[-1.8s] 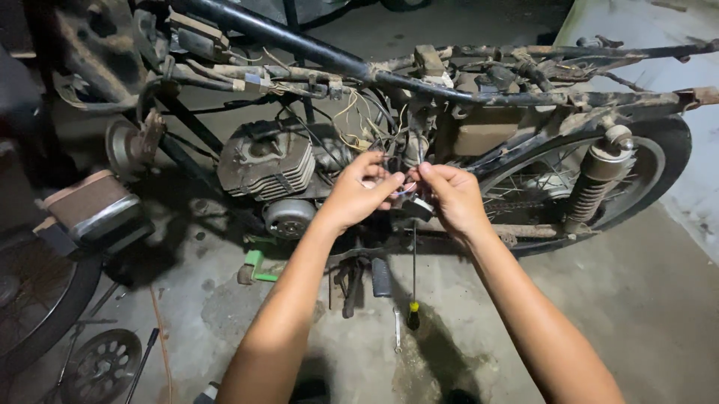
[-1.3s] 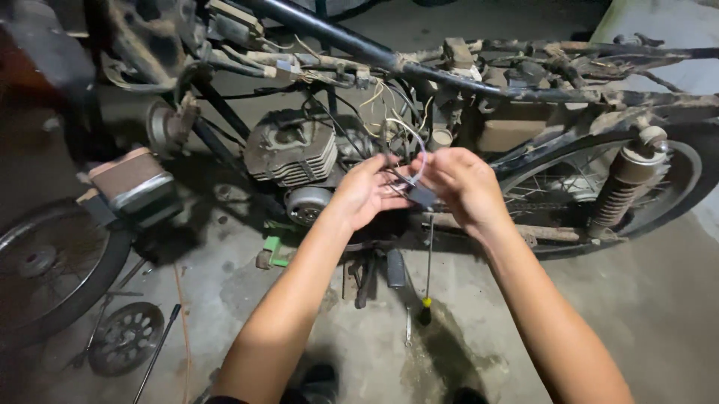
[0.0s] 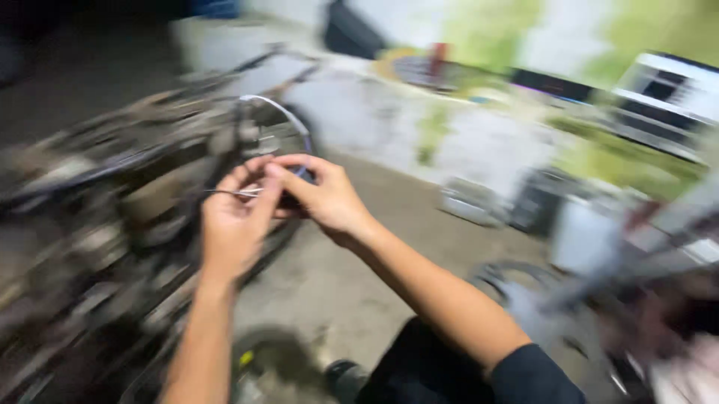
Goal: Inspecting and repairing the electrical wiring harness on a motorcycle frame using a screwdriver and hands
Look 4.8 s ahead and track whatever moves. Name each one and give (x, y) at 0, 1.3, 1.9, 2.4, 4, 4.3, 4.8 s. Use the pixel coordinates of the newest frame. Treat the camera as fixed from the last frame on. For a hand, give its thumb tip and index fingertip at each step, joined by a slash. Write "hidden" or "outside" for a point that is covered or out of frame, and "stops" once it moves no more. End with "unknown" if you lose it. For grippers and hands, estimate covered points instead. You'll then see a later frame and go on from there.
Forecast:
small black module with thin wires: (294, 185) outside hidden hidden hidden hidden hidden
left hand: (274, 179)/(272, 164) outside outside (524, 61)/(517, 42) (40, 340)/(25, 326) (81, 329)/(54, 322) (129, 306)/(103, 284)
right hand: (269, 168)/(271, 162) outside outside (561, 3)/(550, 15) unknown

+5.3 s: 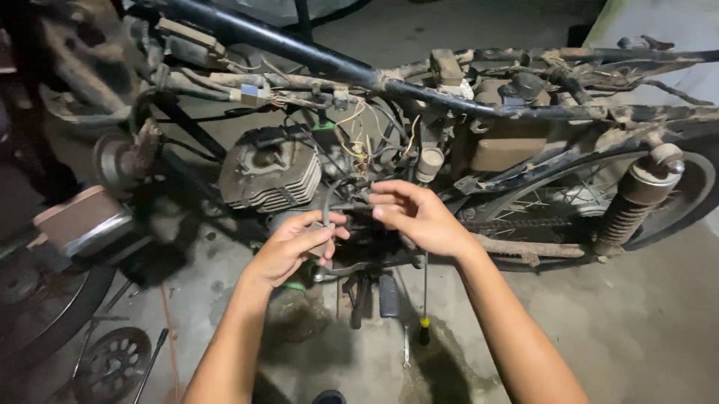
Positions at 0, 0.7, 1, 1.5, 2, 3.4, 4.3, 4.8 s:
grey ignition box with sleeved cable and plug: (318, 246) (323, 229) (337, 232) (360, 236) hidden (334, 234) (331, 230) (334, 225)
black sleeved cable with colored wire ends: hidden hidden hidden hidden (389, 149) (388, 144) (402, 165) (419, 170)
left hand: (336, 233)/(346, 219) (348, 229)/(340, 218) (340, 210)/(332, 195) (353, 217)/(356, 206) (357, 216)/(363, 208) (354, 183)/(349, 169) (333, 173)/(332, 165) (340, 183)/(338, 166)
right hand: (378, 213)/(373, 188) (337, 191)/(345, 161) (335, 189)/(342, 160) (362, 184)/(369, 166) (384, 159)/(382, 157) (380, 146)/(380, 148) (383, 182)/(390, 170) (413, 194)/(410, 180)

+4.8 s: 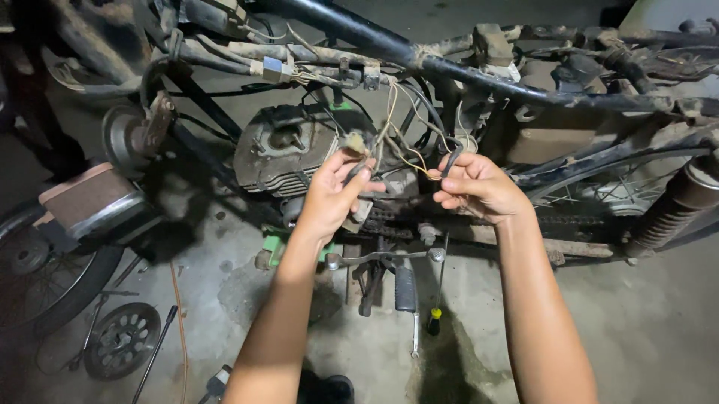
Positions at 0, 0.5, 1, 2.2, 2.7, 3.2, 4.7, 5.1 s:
grey ignition box with sleeved cable and plug: (358, 214) (352, 221) (362, 198) (362, 214) (360, 214) (364, 208) hidden (392, 211)
black sleeved cable with colored wire ends: (452, 158) (445, 158) (442, 159) (437, 158) (437, 153) (439, 149) hidden hidden
left hand: (368, 170)/(365, 151) (369, 180)/(364, 152) (369, 169)/(368, 147) (374, 175)/(365, 148) (376, 177)/(367, 151) (379, 167)/(368, 151) (403, 131)/(404, 133) (394, 130)/(398, 132)
right hand: (443, 185)/(440, 169) (450, 192)/(435, 162) (441, 191)/(433, 161) (454, 203)/(438, 181) (451, 179)/(434, 169) (413, 154)/(401, 151) (402, 160)/(406, 161) (415, 179)/(418, 185)

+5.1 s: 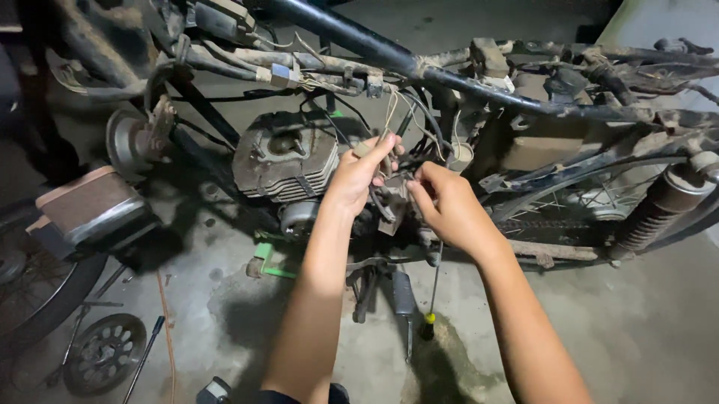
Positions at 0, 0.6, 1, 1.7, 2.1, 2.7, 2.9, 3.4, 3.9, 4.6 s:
grey ignition box with sleeved cable and plug: (391, 215) hidden hidden hidden hidden (372, 245) (388, 241) (384, 251) (380, 261) (386, 256)
black sleeved cable with colored wire ends: hidden hidden hidden hidden hidden hidden hidden (411, 177) (452, 204) (443, 160)
left hand: (393, 136)/(396, 138) (396, 163)/(406, 145) (391, 193)/(395, 161) (393, 149)/(395, 160) (381, 161)/(387, 174) (375, 174)/(379, 190) (373, 177)/(380, 198) (353, 186)/(371, 192) (381, 186)/(394, 179) (397, 188)/(400, 188)
right hand: (415, 184)/(417, 190) (388, 186)/(400, 186) (392, 163)/(388, 171) (396, 171)/(395, 176) (406, 145)/(399, 170) (379, 148)/(387, 167) (379, 145)/(385, 163) (427, 140)/(422, 162) (459, 195)/(457, 183) (434, 166)/(437, 152)

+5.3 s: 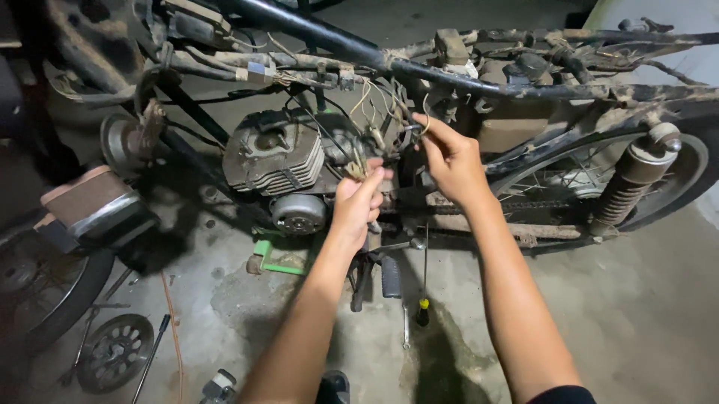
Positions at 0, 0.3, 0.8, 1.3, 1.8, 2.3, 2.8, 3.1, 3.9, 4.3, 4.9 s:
grey ignition box with sleeved cable and plug: (373, 235) (402, 227) (395, 201) (378, 200) hidden hidden hidden hidden hidden hidden hidden
black sleeved cable with colored wire ends: (407, 126) (410, 118) (408, 129) (399, 137) (409, 170) (417, 177) stops
left hand: (382, 167)/(382, 160) (407, 155)/(402, 140) (371, 124)/(386, 103) (386, 123)/(389, 129) (398, 132)/(394, 122) (395, 133)/(393, 123) (396, 126)/(391, 117) (387, 119)/(390, 115) (381, 106)/(393, 122) (378, 110)/(396, 117) (400, 125)/(404, 124)
right hand: (426, 137)/(414, 117) (422, 134)/(414, 110) (432, 144)/(412, 125) (399, 164)/(399, 138) (426, 122)/(401, 137) (413, 144)/(413, 132) (414, 148)/(414, 136) (412, 148)/(412, 137) (411, 152)/(410, 142) (417, 148)/(416, 139) (409, 141)/(405, 150)

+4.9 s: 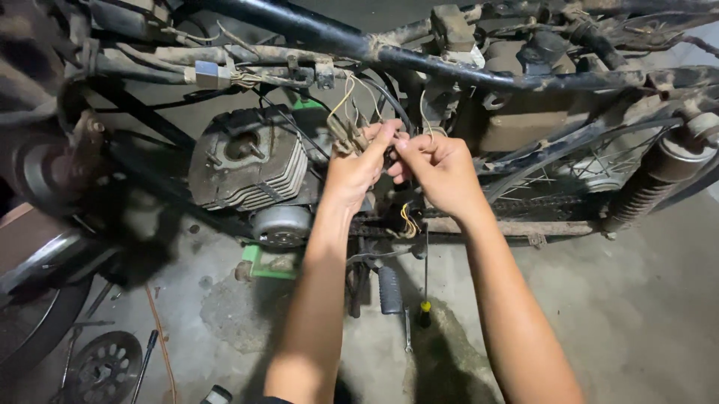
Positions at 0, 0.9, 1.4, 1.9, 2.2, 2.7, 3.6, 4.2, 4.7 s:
grey ignition box with sleeved cable and plug: hidden hidden hidden hidden hidden hidden (375, 303) (411, 282) (598, 391)
black sleeved cable with colored wire ends: (413, 199) (402, 192) (404, 180) (417, 187) (424, 192) hidden hidden hidden hidden
left hand: (390, 125)/(394, 122) (391, 116)/(403, 121) (387, 112)/(400, 114) (362, 108)/(374, 106) (387, 110)/(403, 110) (340, 137)/(348, 148) (332, 206)/(357, 188) (353, 210)/(402, 193) (520, 319)/(650, 265)
right hand: (400, 143)/(396, 154) (404, 136)/(394, 166) (430, 117)/(410, 138) (453, 124)/(434, 161) (452, 122)/(430, 146) (509, 116)/(496, 138) (378, 293)/(364, 268) (432, 266)/(415, 254) (680, 402)/(641, 336)

